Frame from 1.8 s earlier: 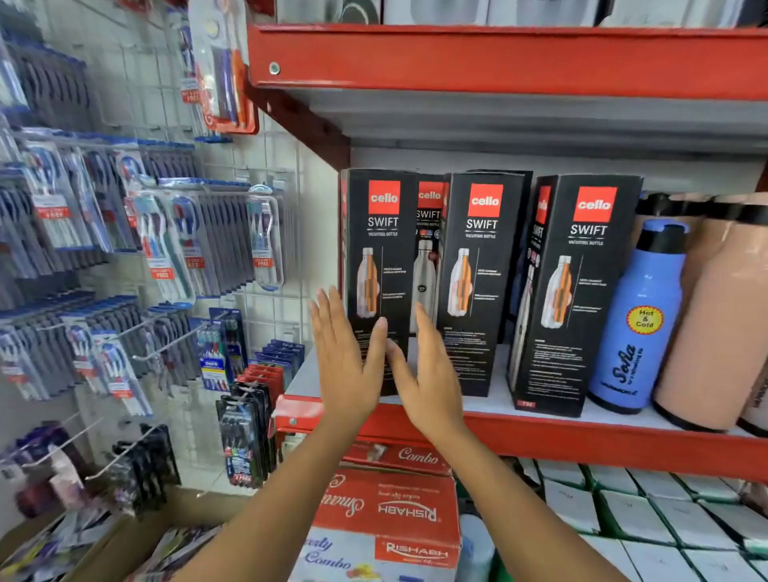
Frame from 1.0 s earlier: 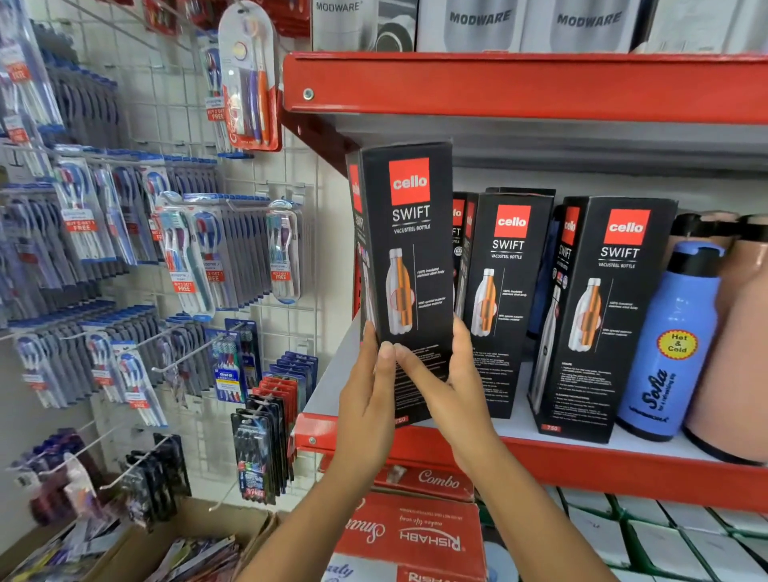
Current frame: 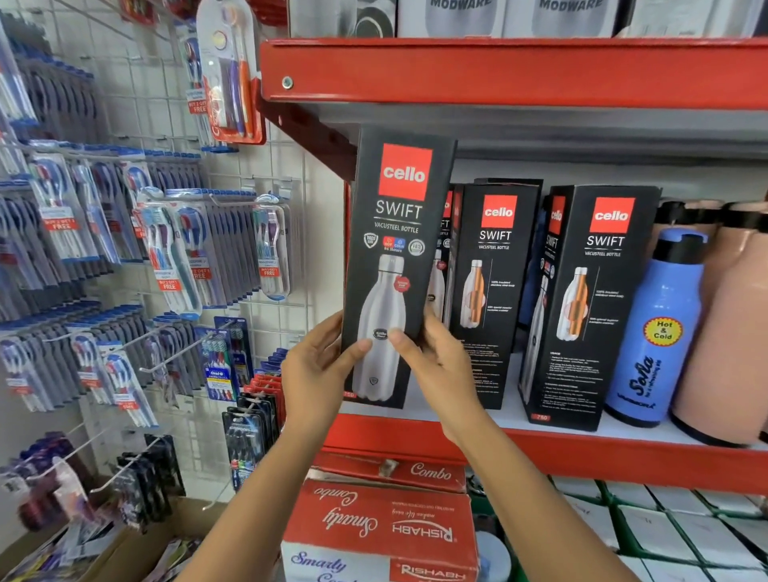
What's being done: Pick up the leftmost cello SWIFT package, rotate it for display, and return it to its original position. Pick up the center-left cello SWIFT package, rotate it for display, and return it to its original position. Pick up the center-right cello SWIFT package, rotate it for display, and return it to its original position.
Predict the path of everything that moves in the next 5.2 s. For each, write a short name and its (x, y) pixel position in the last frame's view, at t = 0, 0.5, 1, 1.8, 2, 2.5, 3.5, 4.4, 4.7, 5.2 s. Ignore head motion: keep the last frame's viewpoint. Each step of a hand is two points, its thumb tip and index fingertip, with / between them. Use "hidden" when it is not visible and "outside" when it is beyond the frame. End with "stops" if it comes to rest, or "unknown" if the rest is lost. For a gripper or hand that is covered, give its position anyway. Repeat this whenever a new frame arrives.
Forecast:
black cello SWIFT bottle box: (392, 268) (370, 292) stops
black cello SWIFT bottle box: (491, 296) (491, 296) (491, 296) (486, 294) (485, 284) (506, 272) (461, 296) stops
black cello SWIFT bottle box: (587, 307) (587, 307) (587, 307) (587, 307) (587, 307) (587, 307) (587, 307) (587, 307) (586, 300) (607, 274)
left hand: (368, 345)/(352, 309) (356, 349)/(341, 324) (376, 341)/(328, 303) (468, 344)/(449, 320) (458, 345)/(452, 319) (475, 354)/(449, 308) (441, 351)/(422, 338) (501, 382)/(494, 352) (554, 387)/(552, 344) (558, 358)/(564, 332)
right hand: (391, 332)/(410, 293) (378, 341)/(402, 307) (408, 339)/(431, 310) (498, 343)/(509, 326) (506, 343)/(511, 320) (540, 329)/(540, 313) (463, 351)/(471, 328) (574, 370)/(575, 349) (590, 367)/(625, 340) (601, 354)/(616, 321)

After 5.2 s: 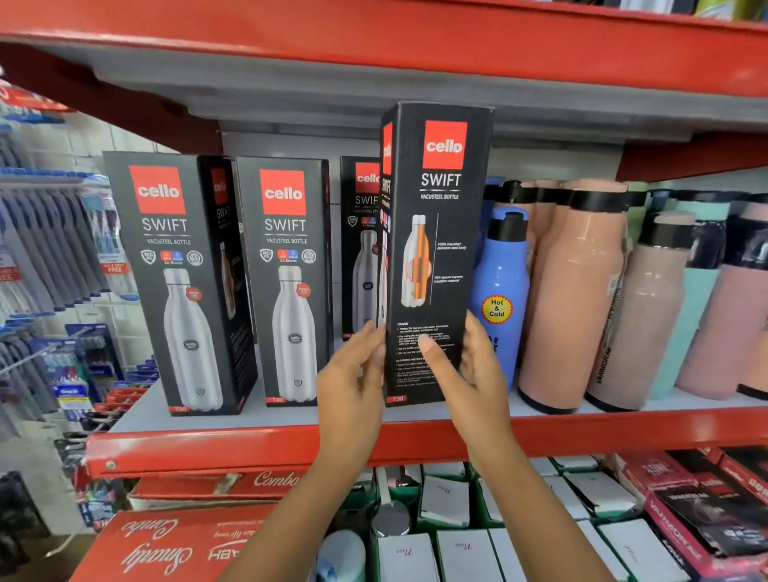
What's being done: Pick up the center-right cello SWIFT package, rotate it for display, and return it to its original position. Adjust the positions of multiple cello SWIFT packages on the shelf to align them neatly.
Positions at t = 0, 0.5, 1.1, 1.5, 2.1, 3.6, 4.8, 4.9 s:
black cello SWIFT bottle box: (288, 281) (288, 281) (288, 281) (288, 281) (288, 281) (293, 285) (275, 292) (275, 292)
black cello SWIFT bottle box: (433, 256) (420, 263) (396, 275) (385, 282) (387, 288) stops
left hand: (383, 347)/(390, 319) (418, 374)/(389, 326) (384, 350)/(355, 317) (376, 354)/(353, 328) (372, 365)/(350, 335) (265, 385)/(253, 352) (199, 399)/(187, 358) (170, 392)/(159, 353)
right hand: (422, 340)/(445, 303) (420, 365)/(465, 292) (405, 342)/(415, 312) (396, 342)/(405, 313) (399, 353)/(408, 321) (295, 362)/(328, 337) (249, 389)/(266, 353) (212, 393)/(231, 351)

